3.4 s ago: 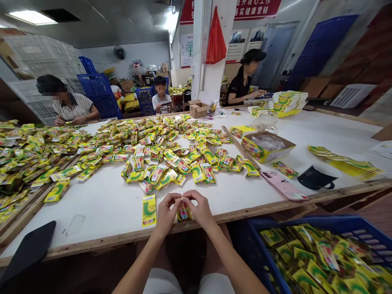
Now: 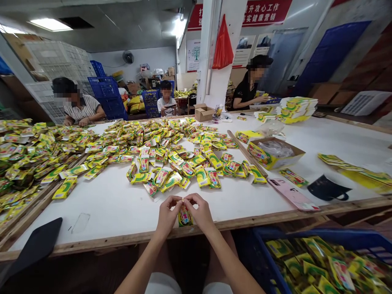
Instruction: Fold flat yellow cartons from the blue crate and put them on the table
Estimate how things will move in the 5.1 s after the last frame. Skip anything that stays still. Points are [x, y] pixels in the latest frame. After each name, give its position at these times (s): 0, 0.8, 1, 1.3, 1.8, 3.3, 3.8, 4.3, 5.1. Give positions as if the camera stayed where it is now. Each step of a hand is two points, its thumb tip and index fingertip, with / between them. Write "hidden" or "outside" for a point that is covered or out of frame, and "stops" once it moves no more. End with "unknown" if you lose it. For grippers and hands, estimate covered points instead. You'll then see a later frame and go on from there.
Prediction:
yellow carton: [184, 214] [236, 215] [317, 248] hidden hidden hidden hidden hidden hidden
yellow carton: [161, 177] [161, 177] [162, 177] [184, 198] [181, 214] hidden hidden hidden hidden
yellow carton: [171, 182] [171, 182] [171, 182] [171, 182] [171, 182] [165, 179] [180, 209] [177, 212] [175, 213]
left hand: [182, 201]/[182, 200] [169, 186]/[163, 178] [166, 181]/[159, 172] [185, 207]/[174, 193] [179, 202]/[181, 200] [168, 186]/[171, 176] [181, 208]/[178, 194] [177, 202]/[177, 199] [174, 199]/[175, 200]
right hand: [186, 200]/[185, 201] [240, 211]/[240, 209] [291, 228]/[292, 224] [196, 203]/[200, 194] [185, 201]/[182, 201] [304, 235]/[304, 230] [186, 202]/[187, 193] [184, 198]/[182, 191] [178, 198]/[178, 203]

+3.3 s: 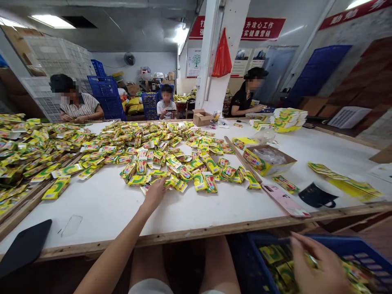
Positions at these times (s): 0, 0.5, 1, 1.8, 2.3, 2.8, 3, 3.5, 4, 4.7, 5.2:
yellow carton: [163, 182] [179, 213] [175, 215] [173, 217] [239, 219] hidden hidden hidden hidden hidden hidden
yellow carton: hidden [162, 187] [162, 187] [162, 187] [163, 186] [181, 212] [182, 216] [182, 216] [183, 216] hidden hidden
yellow carton: [149, 191] [149, 191] [149, 191] [149, 191] [149, 191] [149, 191] [149, 191] [149, 191] [149, 191] [150, 192] [172, 211]
left hand: [165, 190]/[169, 179] [179, 212]/[175, 198] [175, 206]/[174, 203] [172, 203]/[172, 203] [169, 201]/[170, 191] [177, 199]/[178, 202] [177, 203]/[176, 196] [181, 206]/[181, 201] [181, 202]/[182, 203] [154, 195]/[159, 191] [167, 197]/[165, 199]
right hand: [297, 241]/[297, 237] [184, 206]/[184, 197] [181, 202]/[180, 195] [176, 202]/[176, 206] [244, 217]/[243, 211] [191, 209]/[191, 204] [187, 206]/[186, 202] [186, 203]/[183, 202] [185, 201]/[185, 203] [275, 227]/[275, 224] [174, 210]/[177, 202]

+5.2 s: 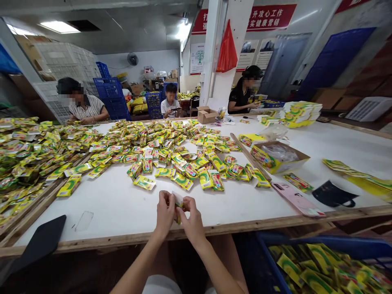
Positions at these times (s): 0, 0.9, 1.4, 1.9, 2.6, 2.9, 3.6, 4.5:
yellow carton: [178, 208] [181, 216] [181, 216] [328, 258] hidden hidden hidden hidden
yellow carton: [145, 183] [145, 183] [145, 183] [144, 182] [177, 215] [175, 213] [179, 209] hidden
yellow carton: [183, 181] [183, 181] [183, 181] [183, 181] [183, 181] [183, 181] [183, 181] [184, 202]
left hand: [173, 195]/[171, 197] [179, 205]/[180, 205] [179, 208]/[180, 207] [155, 187]/[155, 186] [179, 208]/[179, 208] [178, 206]/[178, 201] [177, 201]/[178, 202] [183, 188]/[182, 195]
right hand: [181, 207]/[183, 199] [184, 204]/[182, 204] [184, 205]/[181, 205] [306, 233]/[304, 228] [186, 206]/[182, 205] [183, 203]/[180, 202] [182, 200]/[179, 202] [209, 211]/[206, 204]

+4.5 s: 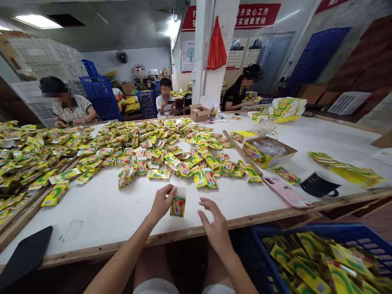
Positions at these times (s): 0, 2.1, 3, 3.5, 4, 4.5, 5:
yellow carton: [124, 177] [117, 187] [164, 219] [165, 219] [165, 218] hidden hidden
yellow carton: [159, 174] [159, 174] [159, 174] [159, 174] [159, 174] [162, 173] [173, 215]
left hand: [177, 189]/[176, 197] [120, 190]/[118, 187] [164, 208]/[166, 209] [165, 207]/[166, 205] [165, 210]/[167, 206] [164, 180]/[165, 169] [169, 205]/[170, 200]

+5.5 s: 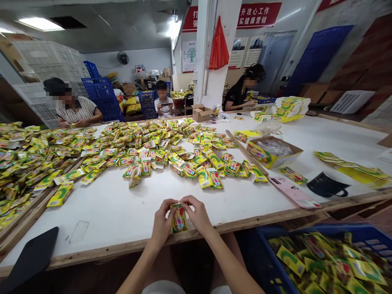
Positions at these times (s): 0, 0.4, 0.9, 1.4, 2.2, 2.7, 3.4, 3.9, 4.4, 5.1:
yellow carton: hidden hidden hidden [146, 179] [169, 207] [181, 215] [181, 219] [182, 219] hidden hidden
yellow carton: hidden hidden hidden hidden [163, 187] [163, 187] [163, 187] [163, 187] [162, 186] [179, 216]
yellow carton: hidden hidden hidden [155, 180] [177, 186] stops
left hand: [176, 207]/[177, 202] [175, 203]/[176, 203] [147, 186]/[145, 179] [154, 179]/[155, 177] [174, 215]/[171, 197] [178, 208]/[175, 200] [178, 208]/[180, 206] [178, 209]/[180, 206] [166, 184]/[156, 179] [180, 214]/[180, 210]

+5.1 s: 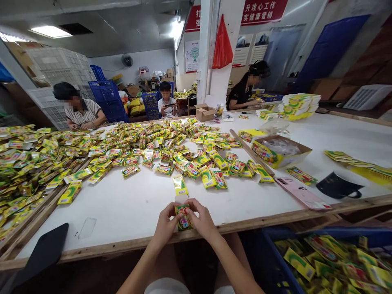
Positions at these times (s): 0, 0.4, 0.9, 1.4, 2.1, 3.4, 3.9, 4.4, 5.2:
yellow carton: [180, 186] [180, 186] [180, 186] [180, 186] [183, 195] [186, 216] [186, 215] hidden hidden
yellow carton: hidden hidden hidden hidden [137, 182] [137, 182] [137, 182] [142, 182] [186, 217]
left hand: [184, 213]/[184, 209] [187, 207]/[184, 197] [184, 202]/[184, 201] [183, 205]/[183, 200] [179, 194]/[182, 194] [184, 203]/[184, 202] [184, 207]/[187, 205] [147, 182]/[139, 177] [185, 208]/[189, 206]
right hand: [188, 208]/[185, 204] [191, 204]/[188, 198] [187, 201]/[185, 202] [190, 205]/[187, 206] [209, 205]/[211, 201] [187, 202]/[186, 203] [187, 204]/[186, 205] [270, 224]/[273, 220] [192, 204]/[189, 204]

